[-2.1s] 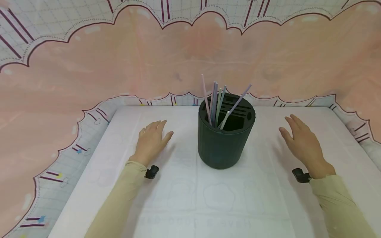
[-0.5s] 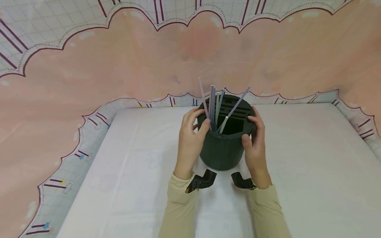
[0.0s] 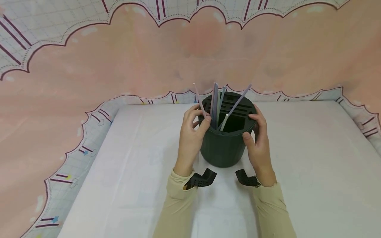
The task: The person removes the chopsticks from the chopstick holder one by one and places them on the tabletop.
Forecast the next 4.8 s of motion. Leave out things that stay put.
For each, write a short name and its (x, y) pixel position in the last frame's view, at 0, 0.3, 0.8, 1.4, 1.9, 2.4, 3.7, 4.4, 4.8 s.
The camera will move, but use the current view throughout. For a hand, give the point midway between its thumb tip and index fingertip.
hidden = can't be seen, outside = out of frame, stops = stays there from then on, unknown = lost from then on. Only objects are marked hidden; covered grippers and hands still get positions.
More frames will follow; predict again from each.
pink chopstick: (204, 111) (203, 112) (203, 112) (204, 112) (204, 109) (205, 115) (178, 116) (189, 132) (192, 141)
left hand: (205, 116) (206, 117) (205, 118) (205, 120) (205, 116) (205, 119) (175, 114) (186, 126) (188, 130)

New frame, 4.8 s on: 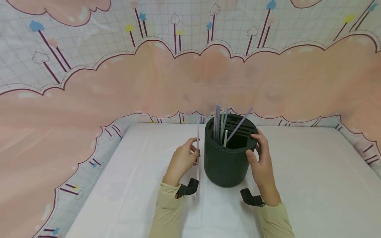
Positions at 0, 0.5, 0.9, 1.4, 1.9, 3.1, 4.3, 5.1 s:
pink chopstick: (198, 155) (198, 167) (200, 176) (200, 182) stops
light green chopstick: (225, 139) (225, 139) (225, 139) (225, 139) (225, 139) (225, 139) (227, 137) (173, 130)
left hand: (195, 144) (196, 151) (197, 158) (197, 162) (195, 159) (224, 141) (224, 142) (174, 125)

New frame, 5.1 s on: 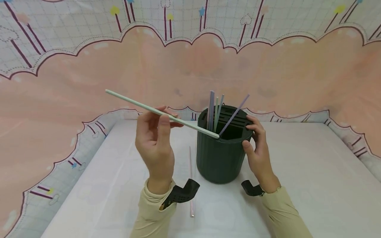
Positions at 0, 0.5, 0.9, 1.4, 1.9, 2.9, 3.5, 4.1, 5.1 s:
light green chopstick: (163, 114) (173, 122) (186, 133) (188, 153) (186, 165) (189, 178) (193, 173) stops
left hand: (164, 111) (172, 113) (182, 123) (182, 135) (181, 145) (183, 159) (181, 149) (190, 125) (210, 121)

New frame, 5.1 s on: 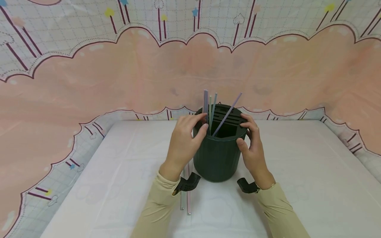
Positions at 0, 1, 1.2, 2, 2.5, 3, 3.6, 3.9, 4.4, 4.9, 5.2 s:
pink chopstick: (204, 106) (204, 106) (204, 106) (211, 115) (202, 113) (179, 107) (150, 104) (147, 105) (177, 129) (175, 150) (176, 158)
left hand: (203, 120) (214, 122) (214, 122) (208, 121) (199, 113) (174, 105) (140, 100) (139, 101) (174, 113) (175, 126) (175, 134)

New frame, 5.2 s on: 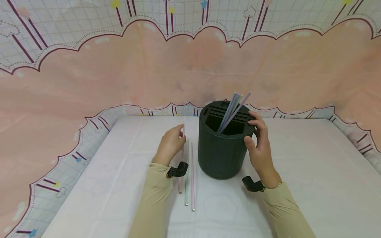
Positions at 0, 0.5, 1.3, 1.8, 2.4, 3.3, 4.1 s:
pink chopstick: (182, 157) (183, 165) (183, 170) stops
light blue chopstick: (228, 112) (228, 112) (228, 112) (228, 112) (228, 112) (228, 112) (227, 121)
left hand: (180, 131) (180, 147) (180, 155) (181, 145) (188, 119) (219, 118) (222, 124)

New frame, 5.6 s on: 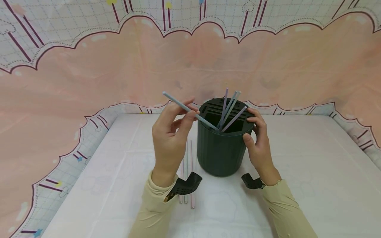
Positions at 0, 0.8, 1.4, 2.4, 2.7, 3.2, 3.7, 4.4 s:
light blue chopstick: (192, 112) (150, 105) (181, 129) (177, 159) (177, 163) (176, 167) (177, 172) (177, 172)
left hand: (190, 106) (141, 95) (177, 108) (176, 138) (175, 143) (176, 147) (181, 137) (193, 114)

